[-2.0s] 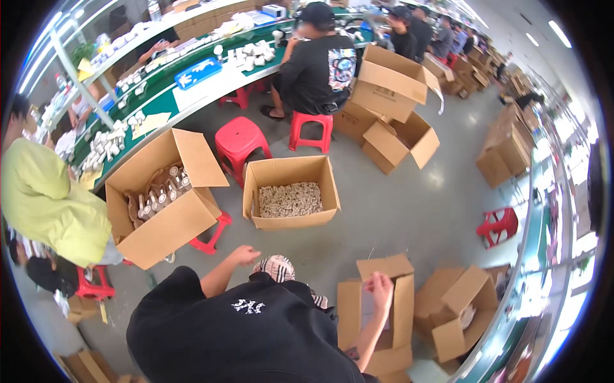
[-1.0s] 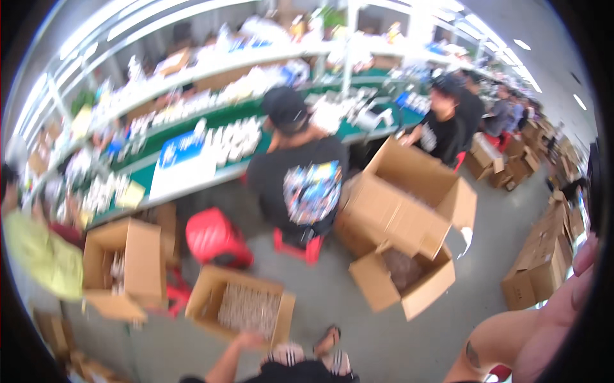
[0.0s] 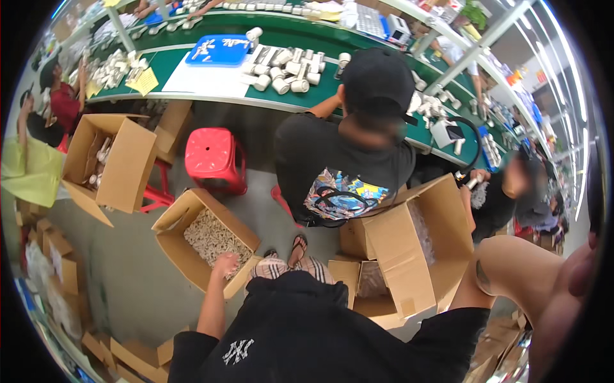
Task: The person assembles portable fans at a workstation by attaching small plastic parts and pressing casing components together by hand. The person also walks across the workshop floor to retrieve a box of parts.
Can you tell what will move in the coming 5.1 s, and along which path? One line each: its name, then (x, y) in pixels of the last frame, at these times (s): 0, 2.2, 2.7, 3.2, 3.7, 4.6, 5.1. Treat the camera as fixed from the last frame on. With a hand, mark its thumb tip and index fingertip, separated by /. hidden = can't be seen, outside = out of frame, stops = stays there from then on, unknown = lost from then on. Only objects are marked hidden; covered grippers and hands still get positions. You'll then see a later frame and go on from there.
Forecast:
white handheld fan: hidden hidden hidden hidden (242, 59) (242, 66) (204, 72)
left hand: (237, 259)/(237, 263) (231, 93)/(231, 96) (234, 97)/(234, 97) (227, 97)/(227, 95) (225, 94)/(226, 93) (227, 95)/(233, 84) (199, 81)/(204, 70)
right hand: (517, 277)/(529, 248) (276, 155)/(277, 152) (196, 72)/(200, 61) (173, 49)/(172, 49) (212, 77)/(211, 76) (237, 69)/(247, 51) (203, 70)/(204, 60)

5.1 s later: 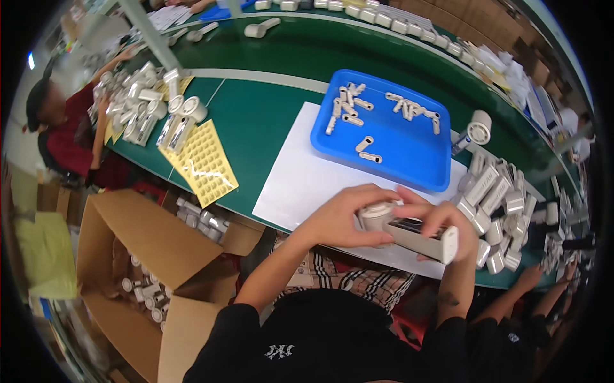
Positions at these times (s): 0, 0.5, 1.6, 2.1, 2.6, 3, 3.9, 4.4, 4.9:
white handheld fan: (407, 230) (373, 197) (387, 203) (384, 206) (383, 207) (389, 221) (388, 207) (391, 200) (396, 110)
small white plastic button cover: (365, 145) (361, 142) (402, 204) (395, 206) (392, 205) (384, 229) (394, 209) (399, 207) (390, 101)
left hand: (386, 247)/(397, 207) (362, 207)/(355, 178) (380, 211)/(386, 192) (380, 213)/(389, 197) (376, 213)/(388, 199) (377, 228)/(385, 210) (368, 223)/(377, 188) (371, 216)/(378, 178) (397, 161)/(381, 125)
right hand: (430, 258)/(440, 224) (370, 145)/(358, 136) (408, 212)/(410, 202) (404, 216)/(402, 206) (401, 214)/(402, 206) (387, 237)/(388, 209) (401, 215)/(397, 203) (403, 214)/(400, 203) (389, 165)/(397, 118)

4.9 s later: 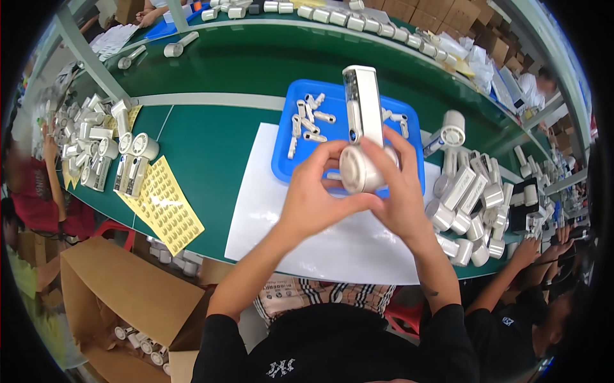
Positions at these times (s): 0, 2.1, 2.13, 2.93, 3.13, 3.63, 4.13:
white handheld fan: (363, 134) (302, 44) stops
white handheld fan: hidden hidden hidden (419, 232) (363, 239) (360, 229) (356, 219)
small white plastic button cover: (334, 176) (334, 176) (334, 176) (334, 176) (334, 176) (334, 176) (343, 160)
left hand: (367, 187)/(345, 146) (243, 109)/(239, 122) (246, 109)/(241, 122) (269, 114)/(263, 115) (337, 267)/(357, 216) (340, 247)/(350, 217) (340, 242)/(335, 212)
right hand: (359, 187)/(363, 139) (482, 224)/(485, 200) (470, 222)/(472, 200) (443, 204)/(438, 201) (386, 208)/(382, 224) (353, 169)/(352, 161) (346, 164)/(337, 154)

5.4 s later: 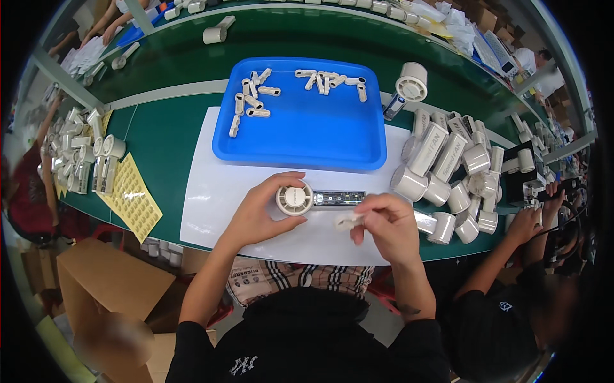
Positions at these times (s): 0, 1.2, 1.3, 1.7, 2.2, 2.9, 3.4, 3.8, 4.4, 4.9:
white handheld fan: (319, 198) (323, 206) (322, 209) (329, 217) (325, 210) (318, 202) (319, 205) (326, 206) (326, 217) (329, 214)
small white plastic button cover: (350, 221) (339, 210) (334, 216) (330, 203) (337, 211) (336, 197) (331, 198) (332, 206) (324, 225) (327, 222)
left hand: (301, 221)/(302, 185) (320, 216)/(330, 187) (319, 218)/(331, 188) (322, 216)/(332, 191) (319, 212)/(333, 185) (318, 209)/(324, 185) (320, 208)/(326, 190) (316, 206)/(326, 195) (314, 219)/(321, 203) (321, 219)/(321, 192)
right hand: (361, 223)/(355, 211) (350, 215)/(339, 200) (345, 220)/(332, 205) (339, 208)/(334, 190) (346, 213)/(339, 196) (351, 204)/(342, 184) (346, 203)/(342, 193) (341, 208)/(341, 186) (332, 227)/(329, 197) (331, 226)/(329, 194)

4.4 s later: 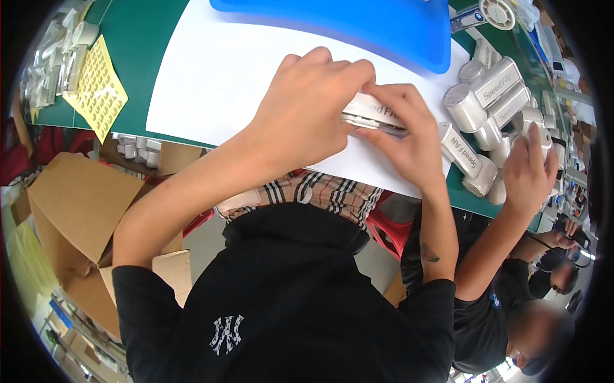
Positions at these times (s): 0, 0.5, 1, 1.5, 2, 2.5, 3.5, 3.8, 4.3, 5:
white handheld fan: (369, 110) (372, 107) (369, 88) outside outside hidden hidden hidden hidden hidden
white handheld fan: hidden hidden hidden hidden hidden hidden (407, 124) (310, 66) (320, 72) (319, 69)
small white plastic button cover: (362, 122) (367, 116) (373, 99) outside hidden hidden hidden hidden hidden hidden
small white plastic button cover: outside outside outside outside outside outside outside outside outside (363, 67)
left hand: (341, 111)/(360, 89) (351, 114)/(362, 76) (353, 107)/(359, 50) outside outside outside (351, 133)/(410, 47) (280, 92)/(282, 32) (303, 93)/(298, 30) (322, 91)/(345, 31)
right hand: (363, 129)/(370, 86) (363, 127)/(369, 83) (404, 106)/(428, 52) (353, 69)/outside outside outside (432, 171)/(425, 158) (366, 14)/outside outside (369, 83)/(367, 56)

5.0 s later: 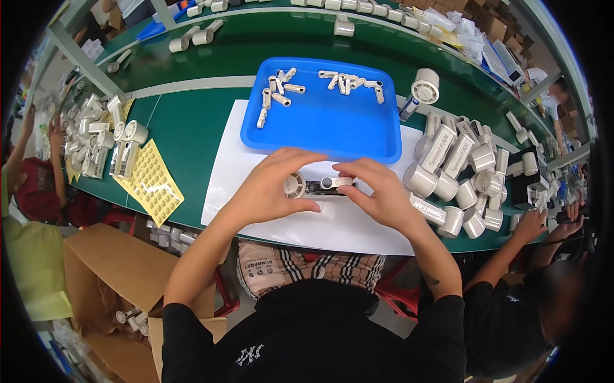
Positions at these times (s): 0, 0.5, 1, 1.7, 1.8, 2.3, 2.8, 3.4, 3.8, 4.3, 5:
white handheld fan: (313, 187) (313, 188) (332, 197) (331, 202) (332, 202) (331, 186) (329, 182) (345, 200) (343, 201) (342, 194) (330, 183)
small white plastic button cover: (336, 182) (326, 183) (318, 186) (316, 183) (316, 183) (339, 183) (336, 179) (340, 211) (339, 211) (338, 205) (340, 186)
left hand: (317, 199)/(323, 161) (310, 198)/(314, 176) (321, 201)/(338, 159) (320, 203)/(343, 160) (320, 203)/(343, 160) (329, 196)/(335, 175) (330, 189)/(332, 172) (331, 216)/(332, 196) (329, 210)/(338, 189) (334, 210)/(340, 176) (313, 196)/(303, 165)
right hand: (344, 188)/(340, 172) (336, 192)/(330, 181) (334, 194)/(323, 182) (331, 188)/(324, 176) (332, 189)/(324, 176) (353, 192)/(348, 178) (351, 185)/(345, 173) (346, 217)/(341, 186) (345, 217)/(341, 187) (342, 212)/(338, 184) (352, 186)/(344, 177)

